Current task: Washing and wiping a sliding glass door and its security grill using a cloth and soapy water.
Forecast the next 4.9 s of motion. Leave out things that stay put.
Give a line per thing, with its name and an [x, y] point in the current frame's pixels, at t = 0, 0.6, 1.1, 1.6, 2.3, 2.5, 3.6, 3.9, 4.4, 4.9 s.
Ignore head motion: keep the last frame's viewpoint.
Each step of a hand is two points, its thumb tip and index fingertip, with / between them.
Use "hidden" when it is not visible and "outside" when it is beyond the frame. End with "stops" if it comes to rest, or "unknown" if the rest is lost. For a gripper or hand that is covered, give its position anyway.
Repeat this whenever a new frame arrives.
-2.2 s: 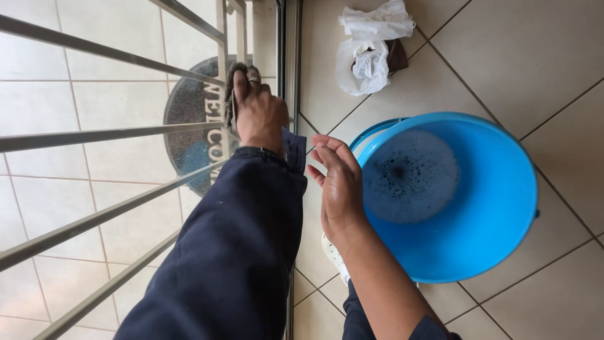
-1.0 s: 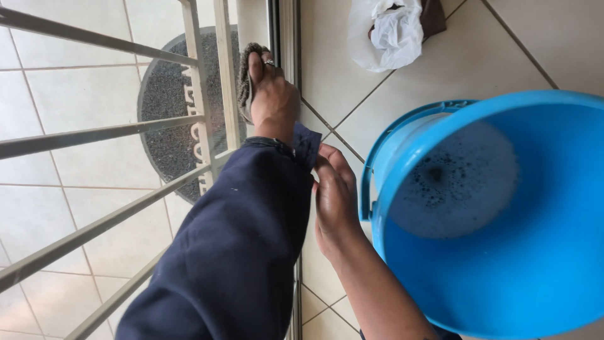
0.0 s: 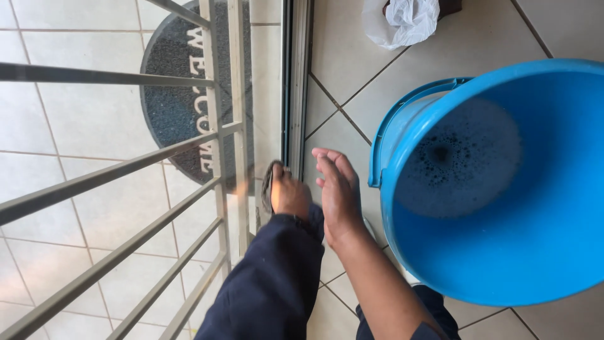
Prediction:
grey-brown cleaning cloth: [273, 183] [261, 192] [222, 239] [228, 288] [194, 318] outside outside outside outside outside
left hand: [304, 192]/[296, 193] [288, 206]/[280, 201] [261, 251]/[253, 250] [266, 303]/[258, 299] [242, 337]/[232, 323] outside outside outside outside outside
right hand: [323, 158]/[313, 151] [327, 203]/[316, 192] [300, 265]/[289, 254] outside/[292, 330] outside outside outside outside outside outside

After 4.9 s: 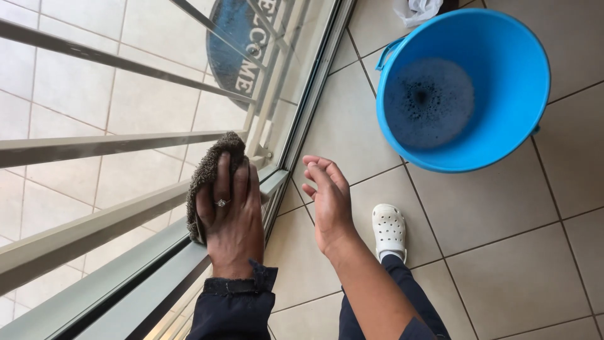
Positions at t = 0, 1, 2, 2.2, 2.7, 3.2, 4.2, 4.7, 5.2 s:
grey-brown cleaning cloth: [213, 179] [267, 154] [283, 135] [284, 135] [311, 76] [290, 139] [258, 183] [271, 102] [249, 206]
left hand: [250, 197]/[249, 162] [289, 163]/[287, 160] [300, 142]/[296, 138] [301, 144]/[298, 140] [322, 98]/[320, 92] [306, 152]/[302, 152] [278, 203]/[273, 205] [302, 129]/[293, 128] [279, 225]/[271, 223]
right hand: [314, 165]/[306, 160] [306, 153]/[303, 149] [318, 135]/[315, 131] [325, 136]/[321, 132] [348, 123]/[342, 120] [350, 137]/[346, 134] [337, 177]/[331, 170] [358, 194]/[350, 184] [335, 217]/[326, 205]

